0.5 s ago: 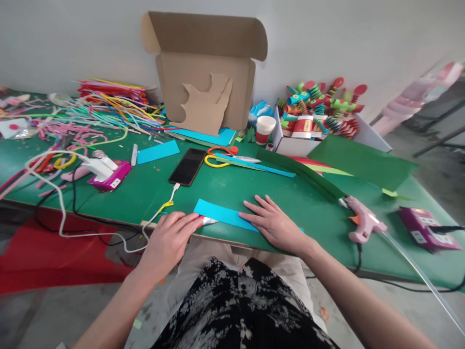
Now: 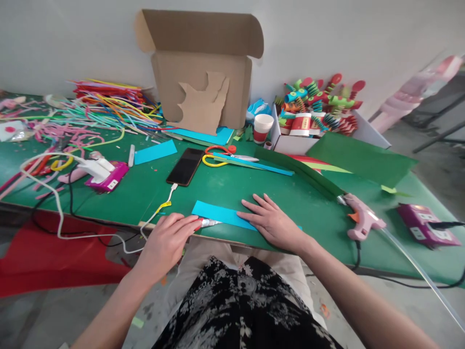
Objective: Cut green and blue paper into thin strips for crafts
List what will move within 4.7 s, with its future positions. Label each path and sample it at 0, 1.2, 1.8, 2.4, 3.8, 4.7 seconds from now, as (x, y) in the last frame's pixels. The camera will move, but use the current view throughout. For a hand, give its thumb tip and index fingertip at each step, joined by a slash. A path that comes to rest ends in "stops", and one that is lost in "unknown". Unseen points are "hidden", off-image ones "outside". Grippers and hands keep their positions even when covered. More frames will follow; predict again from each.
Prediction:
red-handled craft knife: (202, 223) (220, 226) (228, 229) (230, 230) (243, 235) (253, 240)
left hand: (192, 230)/(207, 220) (207, 232)/(223, 226) (214, 234)/(231, 227) (216, 236)/(234, 230) (231, 240)/(246, 233) (244, 247)/(261, 238)
right hand: (251, 221)/(236, 215) (251, 222)/(236, 215) (253, 221)/(236, 214) (273, 221)/(256, 215) (279, 226)/(261, 219) (286, 233)/(270, 228)

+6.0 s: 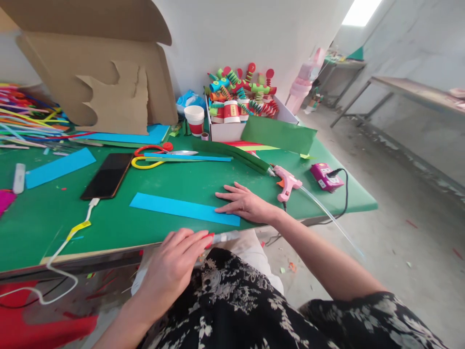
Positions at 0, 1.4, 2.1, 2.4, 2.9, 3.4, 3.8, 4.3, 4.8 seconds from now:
red-handled craft knife: (211, 239) (23, 228) stops
long blue paper strip: (190, 209) (198, 202) (199, 199) (193, 208) (191, 206) (182, 190) (105, 201) (67, 253) (108, 244)
long blue paper strip: hidden hidden (201, 205) (196, 209) (196, 208) (196, 203) (187, 206) (161, 158) (161, 158)
left hand: (197, 248)/(215, 236) (164, 201)/(166, 197) (162, 200)/(163, 202) (152, 190)/(159, 194) (172, 210)/(172, 210) (162, 192)/(166, 199) (77, 239)/(91, 234) (36, 295)/(52, 282) (74, 282)/(91, 269)
right hand: (227, 211)/(215, 211) (235, 201)/(230, 189) (243, 198)/(236, 188) (242, 199)/(235, 191) (243, 199)/(236, 194) (229, 197)/(221, 191) (181, 241)/(170, 222) (192, 245)/(200, 233) (175, 201)/(184, 193)

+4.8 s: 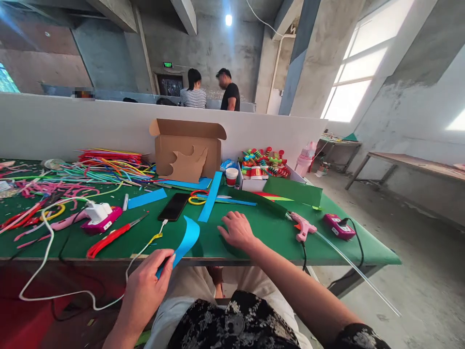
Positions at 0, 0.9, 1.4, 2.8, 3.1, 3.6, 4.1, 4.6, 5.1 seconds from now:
long blue paper strip: (189, 238) (225, 244) (230, 247) (232, 243) stops
left hand: (173, 255)/(175, 255) (214, 250)/(219, 255) (219, 249)/(219, 257) (227, 241)/(225, 248) (227, 238)/(223, 247) (226, 238)/(224, 246) (225, 240)/(223, 246) (226, 239)/(225, 242) (237, 252)/(243, 245)
right hand: (217, 227)/(221, 224) (225, 256)/(214, 242) (232, 251)/(229, 247) (239, 240)/(241, 246) stops

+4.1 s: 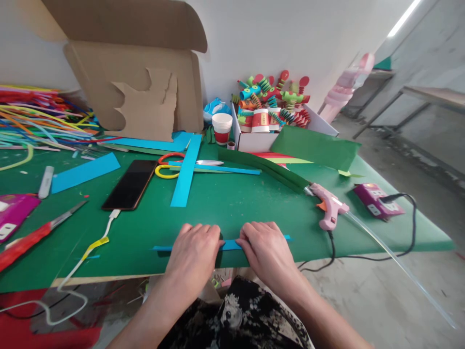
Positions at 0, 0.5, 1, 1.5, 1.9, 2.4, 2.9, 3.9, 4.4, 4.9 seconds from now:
left hand: (217, 238)/(215, 247) (218, 238)/(217, 241) (235, 271)/(244, 252) (237, 268)/(246, 249) (236, 269)/(246, 249) (234, 271)/(244, 246) (235, 271)/(251, 250) (234, 267)/(246, 247) (235, 268)/(246, 245) (228, 268)/(247, 246)
right hand: (239, 236)/(242, 245) (238, 239)/(242, 244) (239, 238)/(241, 243) (274, 237)/(274, 244) (284, 237)/(284, 238) (285, 236)/(284, 240) (286, 235)/(284, 240) (257, 236)/(264, 244) (294, 223)/(291, 233) (279, 232)/(284, 243)

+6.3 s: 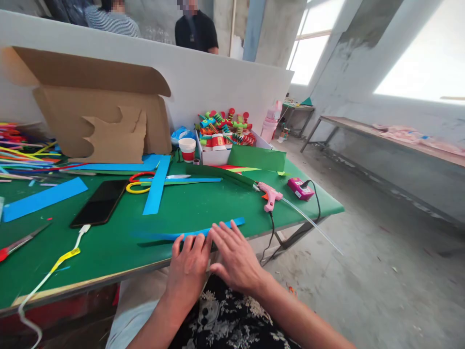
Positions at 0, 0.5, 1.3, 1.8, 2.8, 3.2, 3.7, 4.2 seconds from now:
long blue paper strip: (197, 234) (196, 234) (181, 237) (181, 239) (188, 234) stops
left hand: (200, 251)/(211, 234) (202, 251)/(213, 232) (126, 256)/(140, 240) (136, 261)/(145, 260) (144, 249)/(133, 266) stops
right hand: (210, 261)/(210, 232) (225, 250)/(226, 224) (183, 241)/(172, 244) (180, 239)/(180, 244) (183, 233)/(188, 237) (183, 233)/(188, 237) (184, 234)/(189, 236) (178, 252)/(154, 241)

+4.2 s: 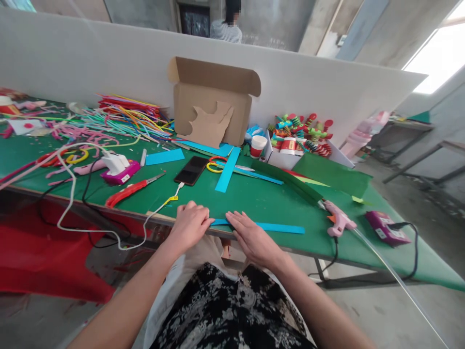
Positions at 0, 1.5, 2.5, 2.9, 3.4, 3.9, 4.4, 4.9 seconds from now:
left hand: (212, 218)/(204, 226) (201, 234)/(196, 211) (203, 239)/(216, 218) (278, 257)/(271, 225) (220, 248)/(218, 220) (203, 245)/(206, 220) (198, 243)/(208, 220) (196, 241)/(208, 221)
right hand: (236, 233)/(221, 215) (220, 252)/(217, 222) (279, 246)/(276, 224) (279, 248)/(275, 224) (279, 247)/(276, 224) (190, 268)/(200, 221) (232, 255)/(241, 222) (286, 249)/(290, 226)

